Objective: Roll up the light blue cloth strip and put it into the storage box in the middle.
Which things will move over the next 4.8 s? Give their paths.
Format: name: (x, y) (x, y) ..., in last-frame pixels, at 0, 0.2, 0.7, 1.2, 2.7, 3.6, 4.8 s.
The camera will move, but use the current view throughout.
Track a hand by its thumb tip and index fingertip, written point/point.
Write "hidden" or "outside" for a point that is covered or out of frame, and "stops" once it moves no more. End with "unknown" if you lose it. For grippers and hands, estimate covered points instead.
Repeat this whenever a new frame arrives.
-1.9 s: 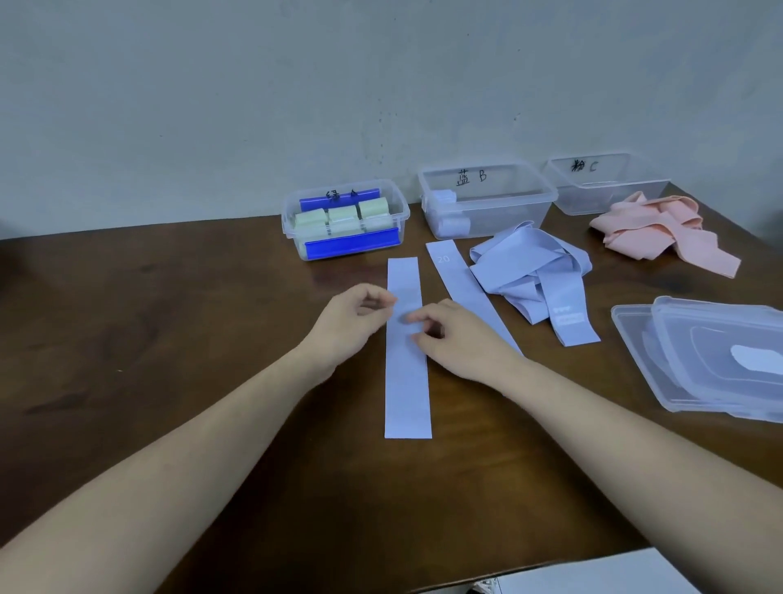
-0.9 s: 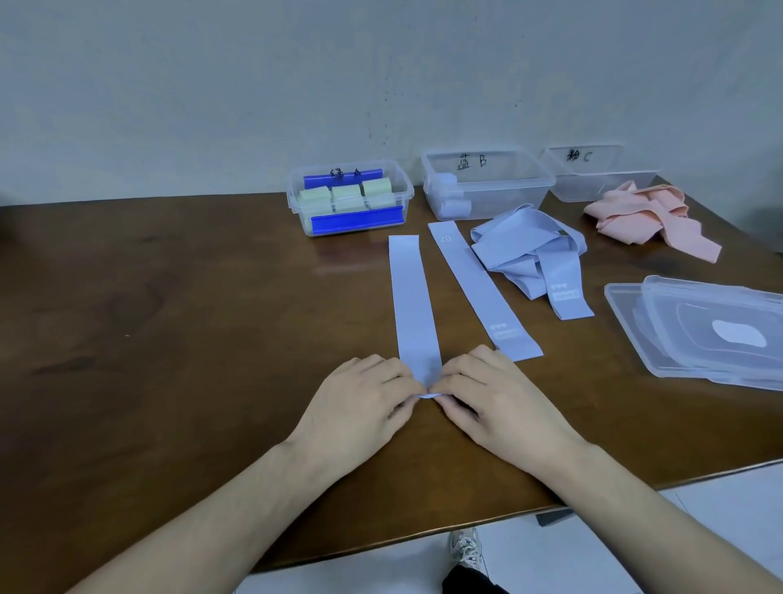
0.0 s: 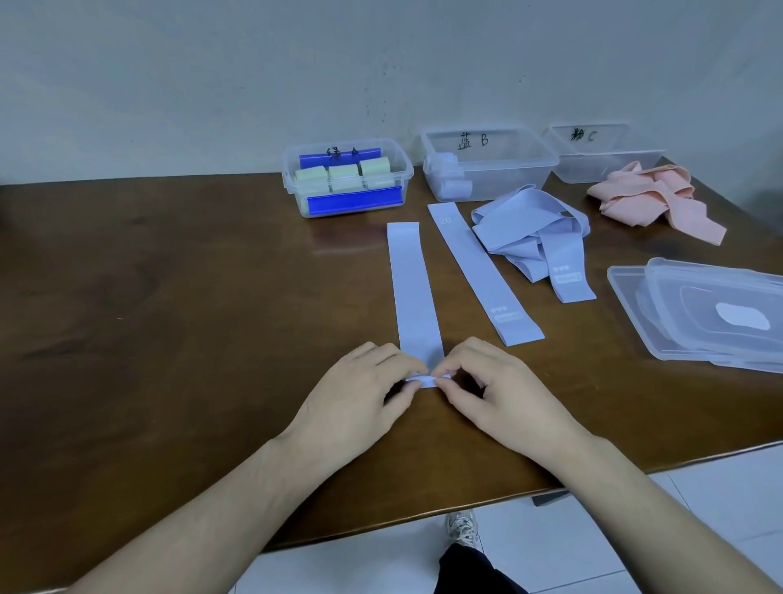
light blue cloth strip: (414, 305) (412, 304) (413, 300) (412, 296) (416, 324) (416, 315) (415, 304)
left hand: (416, 383)/(423, 375) (420, 382)/(422, 379) (412, 376)/(421, 369) (413, 367)/(415, 361) (422, 393)/(427, 375) (408, 395)/(413, 377) (412, 366)/(418, 351)
right hand: (439, 382)/(433, 381) (438, 385)/(429, 374) (439, 373)/(430, 368) (438, 371)/(430, 357) (437, 400)/(429, 387) (439, 382)/(428, 368) (438, 355)/(429, 347)

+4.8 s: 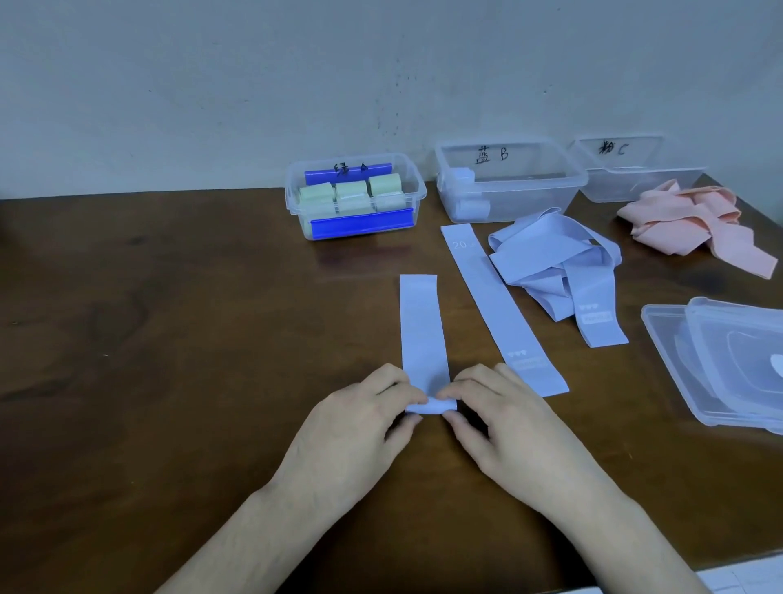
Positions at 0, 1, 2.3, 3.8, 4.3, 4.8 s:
light blue cloth strip: (423, 347) (423, 333) (425, 357) (422, 343) (423, 336) (439, 393)
left hand: (419, 424)/(425, 407) (416, 396)/(423, 376) (422, 402)/(434, 386) (412, 386)/(421, 368) (409, 375)/(416, 354) (434, 411)/(444, 390)
right hand: (447, 412)/(438, 399) (441, 391)/(432, 370) (446, 413)/(434, 388) (435, 374)/(431, 358) (438, 364)/(430, 345) (453, 420)/(437, 399)

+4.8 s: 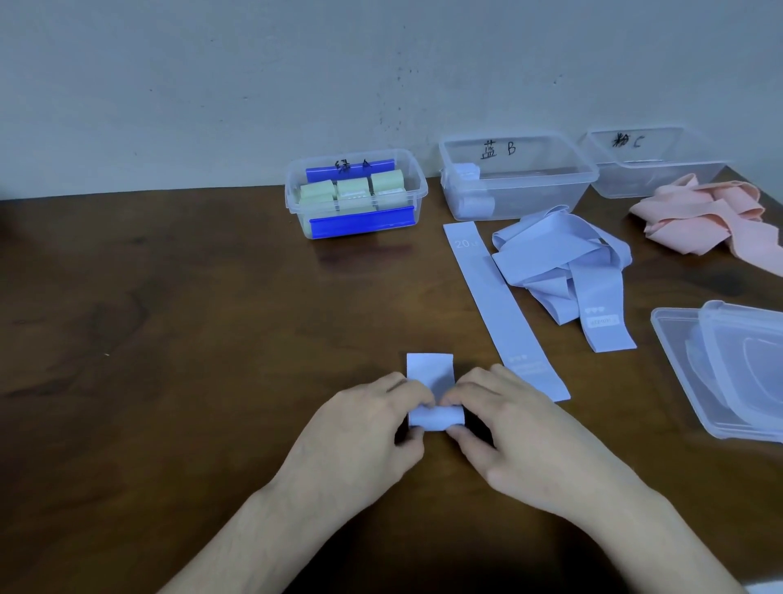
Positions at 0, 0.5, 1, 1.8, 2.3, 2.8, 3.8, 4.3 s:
light blue cloth strip: (433, 398) (434, 391) (434, 383) (433, 363) (434, 368) (431, 379) (570, 186) (506, 168)
left hand: (427, 417)/(439, 396) (417, 430)/(428, 406) (419, 396)/(429, 380) (420, 375)/(430, 343) (424, 369)/(443, 341) (436, 395)/(439, 316) (574, 193)/(572, 145) (487, 171)/(486, 175)
right hand: (447, 427)/(432, 404) (444, 414)/(438, 394) (440, 399)/(438, 380) (443, 374)/(431, 345) (426, 393)/(441, 368) (449, 408)/(459, 377) (572, 195)/(553, 184) (515, 168)/(506, 165)

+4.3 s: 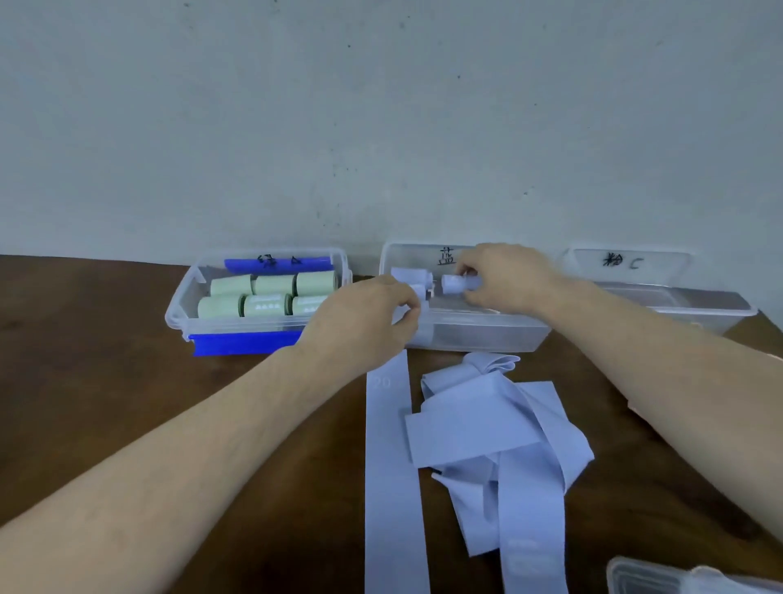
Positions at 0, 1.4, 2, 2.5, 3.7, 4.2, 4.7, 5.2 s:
light blue cloth strip: (393, 472) (393, 472) (393, 472) (380, 513) outside outside (372, 578) (371, 578)
left hand: (413, 304)/(417, 304) (425, 351)/(433, 336) outside outside outside outside outside outside
right hand: (469, 288)/(460, 281) (478, 263)/(474, 270) (463, 411)/(510, 427) outside outside outside outside outside

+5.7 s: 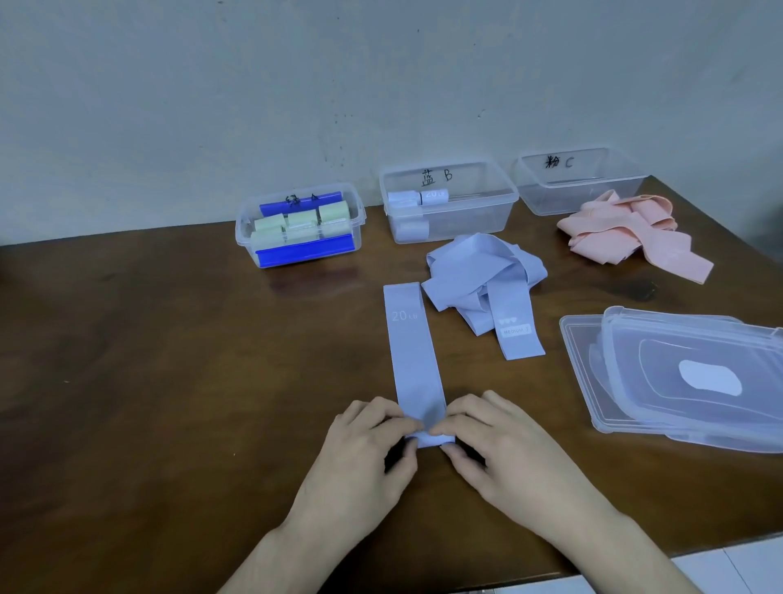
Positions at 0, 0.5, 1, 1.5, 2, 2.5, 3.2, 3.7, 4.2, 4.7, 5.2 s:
light blue cloth strip: (414, 366) (414, 358) (413, 354) (413, 356) (419, 387) (417, 382) (416, 371) (415, 366) (419, 397) (418, 410) (420, 405)
left hand: (415, 441)/(423, 426) (413, 430)/(420, 422) (408, 422)/(419, 410) (411, 421)/(419, 405) (413, 458)/(422, 440) (412, 445)/(422, 428) (405, 425)/(417, 412) (407, 419)/(415, 403) (416, 450)/(422, 432) (416, 462)/(425, 447) (412, 462)/(421, 439)
right hand: (444, 444)/(430, 432) (446, 435)/(433, 418) (442, 422)/(428, 404) (436, 423)/(423, 407) (444, 453)/(427, 442) (438, 457)/(427, 437) (435, 429)/(424, 413) (436, 425)/(426, 403) (442, 452)/(427, 436) (442, 469)/(425, 446) (441, 459)/(428, 438)

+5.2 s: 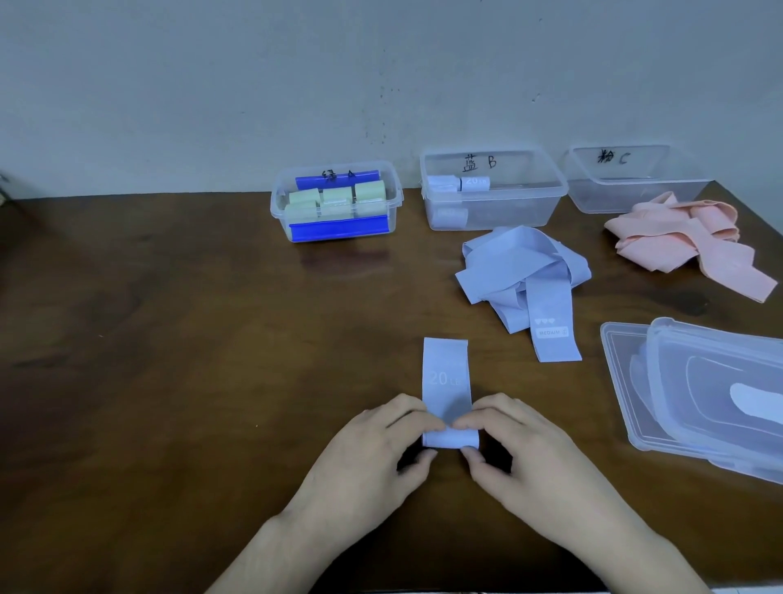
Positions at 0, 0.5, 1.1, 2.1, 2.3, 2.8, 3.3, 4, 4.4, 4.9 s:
light blue cloth strip: (448, 399) (448, 391) (447, 383) (455, 426) (456, 430) (457, 419) (457, 408) (454, 361) (481, 314) (518, 207)
left hand: (435, 455)/(446, 433) (438, 434)/(448, 413) (435, 414)/(445, 395) (437, 451)/(443, 427) (440, 451)/(446, 429) (442, 440)/(446, 425) (438, 423)/(444, 399) (455, 352)/(453, 344) (492, 305)/(494, 296) (524, 214)/(517, 195)
right hand: (465, 456)/(453, 433) (462, 445)/(460, 422) (460, 429)/(456, 402) (468, 458)/(457, 431) (467, 458)/(455, 428) (464, 447)/(457, 417) (460, 424)/(452, 381) (442, 402)/(470, 329) (473, 336)/(477, 283) (515, 236)/(517, 192)

